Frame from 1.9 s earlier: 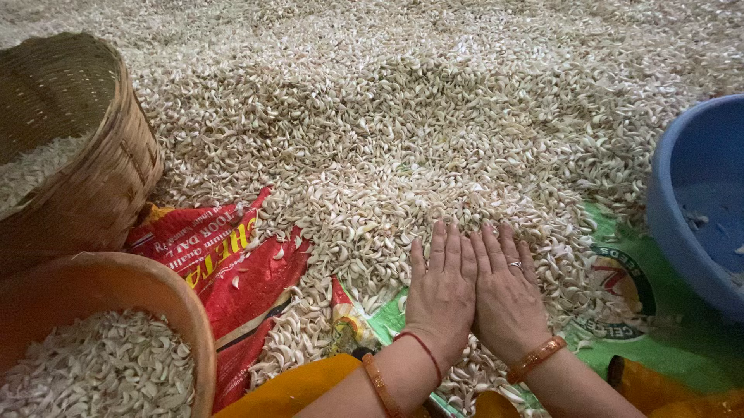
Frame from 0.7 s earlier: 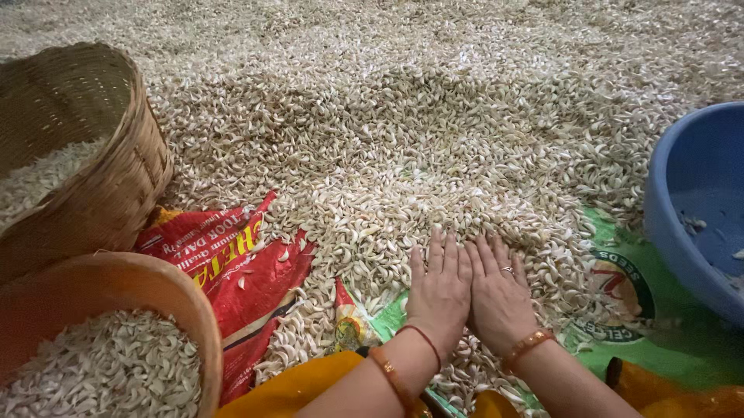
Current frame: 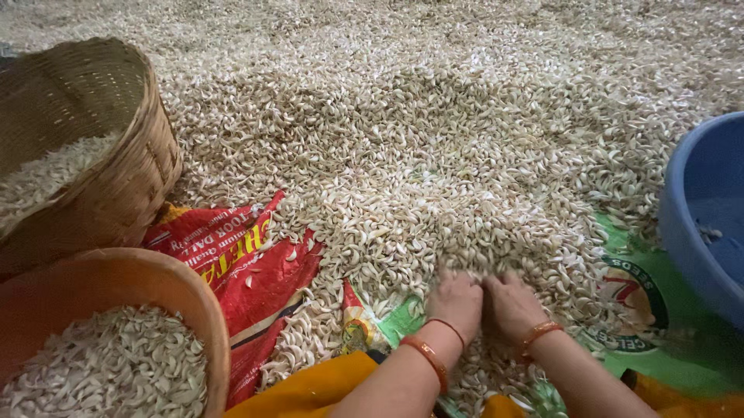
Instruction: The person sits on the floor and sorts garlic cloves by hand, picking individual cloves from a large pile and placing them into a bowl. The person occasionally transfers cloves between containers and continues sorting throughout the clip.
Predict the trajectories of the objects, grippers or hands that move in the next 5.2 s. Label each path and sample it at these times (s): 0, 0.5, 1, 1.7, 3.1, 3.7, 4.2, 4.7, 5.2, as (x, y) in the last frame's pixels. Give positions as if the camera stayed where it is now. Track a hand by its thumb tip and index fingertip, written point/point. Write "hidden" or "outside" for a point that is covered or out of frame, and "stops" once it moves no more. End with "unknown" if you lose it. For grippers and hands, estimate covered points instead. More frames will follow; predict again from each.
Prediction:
small heap of garlic cloves: (482, 296) (485, 323) (503, 333) (503, 333) (503, 333) (503, 333) (518, 343) (491, 338) (509, 343)
bunch of garlic skins and scraps: hidden hidden hidden hidden hidden hidden hidden (478, 256) (495, 259)
left hand: (471, 294)/(473, 287) (450, 255)/(447, 259) (458, 308)/(451, 295) (454, 267)/(455, 264) (469, 264)/(459, 264) (461, 292)/(455, 291) (482, 296)/(483, 298) (475, 262)/(469, 253) (472, 297)/(444, 283)
right hand: (492, 302)/(486, 283) (510, 274)/(497, 278) (493, 331)/(503, 321) (506, 266)/(498, 267) (527, 283)/(539, 292) (502, 269)/(513, 293) (504, 266)/(510, 284) (496, 258)/(482, 259) (500, 254)/(488, 262)

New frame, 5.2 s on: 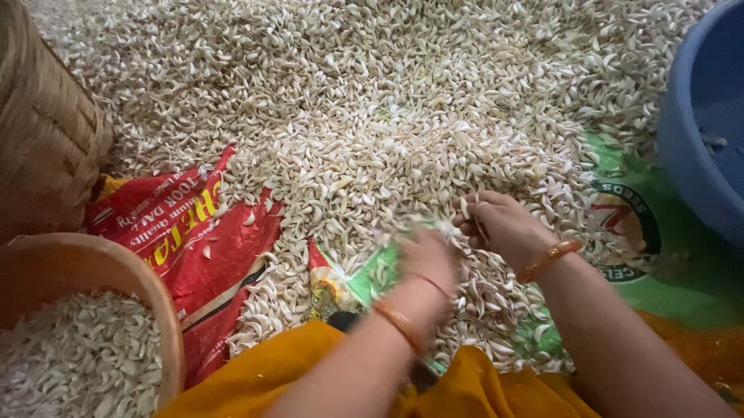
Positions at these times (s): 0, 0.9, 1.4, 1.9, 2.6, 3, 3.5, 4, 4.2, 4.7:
small heap of garlic cloves: (482, 300) (460, 313) (460, 313) (460, 313) (460, 313) (460, 313) (460, 313) (460, 313) (481, 320) (472, 312)
bunch of garlic skins and scraps: (464, 209) hidden hidden (453, 247) (457, 225) (460, 213) (456, 210) (460, 217) (458, 213) (436, 212)
left hand: (444, 252)/(414, 239) (427, 213)/(434, 213) (440, 234)/(446, 238) (415, 227)/(416, 229) (415, 222)/(415, 222) (412, 230)/(416, 229) (418, 219)/(415, 217) (434, 277)/(439, 266) (441, 319)/(441, 305) (437, 215)/(436, 206)
right hand: (470, 203)/(457, 213) (464, 236)/(469, 236) (464, 243)/(463, 236) (453, 256)/(444, 250) (447, 233)/(451, 236) (464, 207)/(459, 209) (458, 208)/(451, 220) (466, 208)/(460, 218) (467, 211)/(458, 216) (446, 214)/(438, 215)

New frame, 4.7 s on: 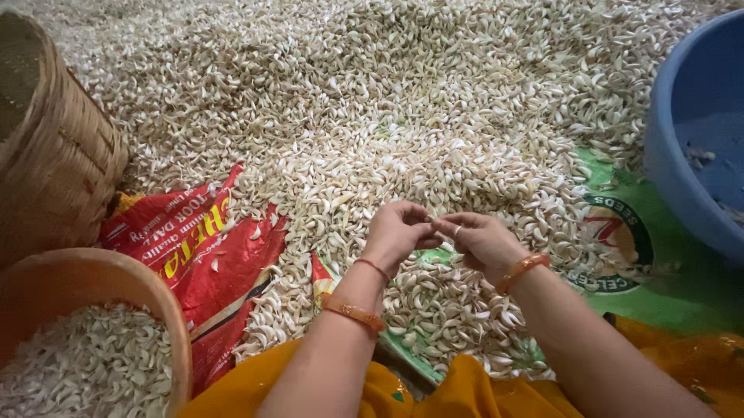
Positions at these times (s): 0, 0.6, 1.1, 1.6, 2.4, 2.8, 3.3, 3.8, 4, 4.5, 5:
small heap of garlic cloves: (453, 316) (453, 316) (453, 316) (453, 316) (453, 316) (542, 301) (485, 305) (485, 305) (484, 305) (482, 308) (482, 330)
bunch of garlic skins and scraps: (432, 222) (447, 216) (459, 227) (445, 219) (731, 112) hidden hidden hidden hidden hidden hidden
left hand: (433, 225)/(433, 216) (438, 214)/(436, 215) (436, 248)/(440, 250) (441, 219)/(441, 216) (489, 226)/(499, 222) (535, 243)/(545, 228) (444, 209)/(442, 219) (440, 220)/(442, 224) (445, 236)/(452, 226) (425, 242)/(424, 247) (445, 287)/(457, 275)
right hand: (442, 224)/(435, 225) (458, 217)/(453, 220) (460, 227)/(461, 225) (456, 220)/(449, 225) outside (560, 231)/(548, 207) (531, 216)/(526, 225) (515, 241)/(505, 228) (489, 265)/(492, 239) (508, 251)/(492, 243) (524, 333)/(480, 331)

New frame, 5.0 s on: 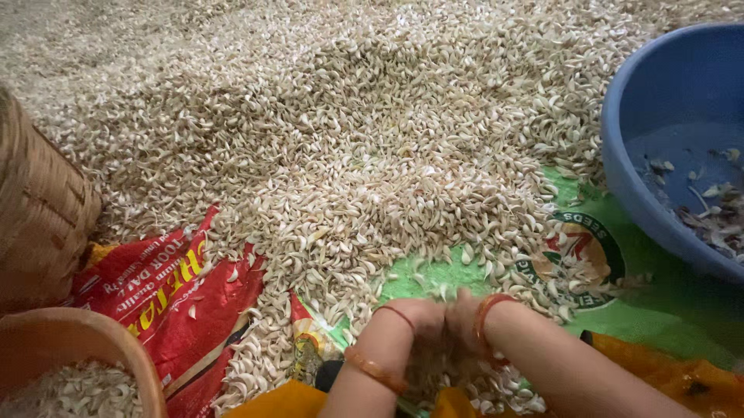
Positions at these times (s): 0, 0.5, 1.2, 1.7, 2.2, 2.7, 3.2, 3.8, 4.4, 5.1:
small heap of garlic cloves: (453, 366) (460, 332) stops
white garlic clove: hidden hidden hidden hidden hidden hidden hidden hidden (433, 258) (442, 240)
left hand: (424, 316)/(435, 302) (418, 248)/(426, 215) (403, 241)/(410, 244) (437, 256)/(428, 236) (430, 263)/(431, 269) (422, 261)/(426, 261) (439, 280)/(437, 283) (412, 253)/(414, 254) (432, 258)/(433, 254) (439, 241)/(442, 232)
right hand: (502, 359)/(460, 359) (448, 250)/(432, 216) (454, 242)/(450, 242) (444, 247)/(440, 245) (455, 266)/(452, 265) (446, 226)/(459, 241) (463, 239)/(448, 241) (465, 214)/(460, 219) (477, 272)/(468, 265) (453, 235)/(446, 242)

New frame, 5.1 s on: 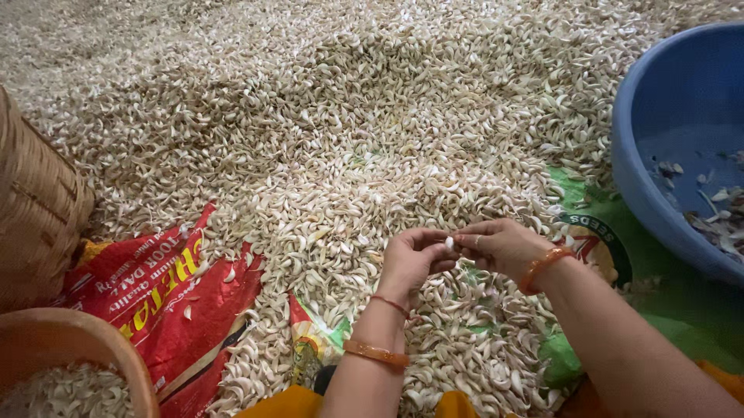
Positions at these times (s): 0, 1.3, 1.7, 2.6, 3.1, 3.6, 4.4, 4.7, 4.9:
small heap of garlic cloves: (474, 346) (474, 346) (528, 380) (494, 348) (494, 348) (492, 350) (506, 352) stops
bits of garlic husk: hidden hidden hidden hidden hidden hidden (461, 239) (482, 225) (498, 225)
left hand: (446, 244)/(449, 234) (444, 251)/(451, 247) (544, 367)/(546, 345) (403, 252)/(405, 254) (441, 266)/(444, 270) (454, 278)/(451, 277) (456, 247)/(459, 244) (449, 255)/(447, 252) (485, 272)/(482, 275)
right hand: (461, 238)/(453, 244) (471, 246)/(466, 255) (622, 160)/(607, 156) (491, 248)/(494, 255) (492, 245)/(488, 247) (491, 301)/(477, 286) (464, 243)/(462, 250) (486, 226)/(479, 228) (499, 217)/(500, 226)

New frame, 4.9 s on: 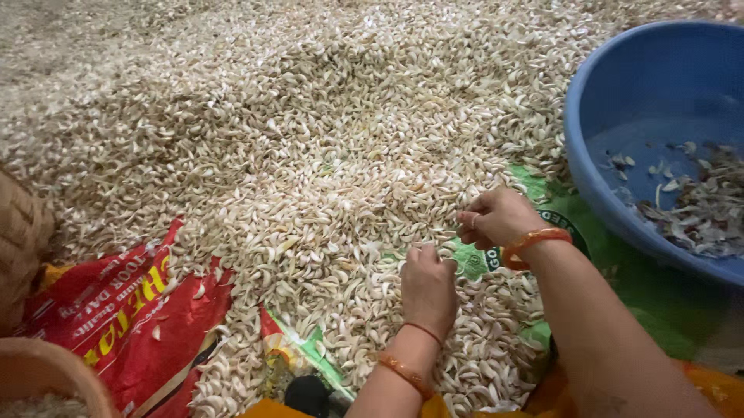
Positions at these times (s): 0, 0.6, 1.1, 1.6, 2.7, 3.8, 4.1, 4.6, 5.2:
small heap of garlic cloves: (482, 343) (482, 343) (482, 343) (482, 343) (482, 343) (462, 350) (444, 343) stops
bits of garlic husk: (460, 223) (436, 232) (415, 240) (433, 252) (429, 241) (422, 251) (419, 244) (401, 242) (435, 232)
left hand: (450, 270)/(448, 273) (438, 281)/(435, 280) (409, 241)/(408, 237) (357, 301)/(354, 292) (360, 261)/(360, 261) (441, 318)/(445, 317) (413, 286)/(412, 284) (399, 247)/(396, 241) (392, 291)/(377, 282)
right hand: (460, 215)/(462, 224) (451, 264)/(457, 256) (420, 240)/(415, 241) (435, 252)/(423, 250) (432, 232)/(429, 235) (421, 257)/(433, 245) (419, 248)/(429, 243) (411, 241)/(409, 244) (437, 212)/(430, 223)

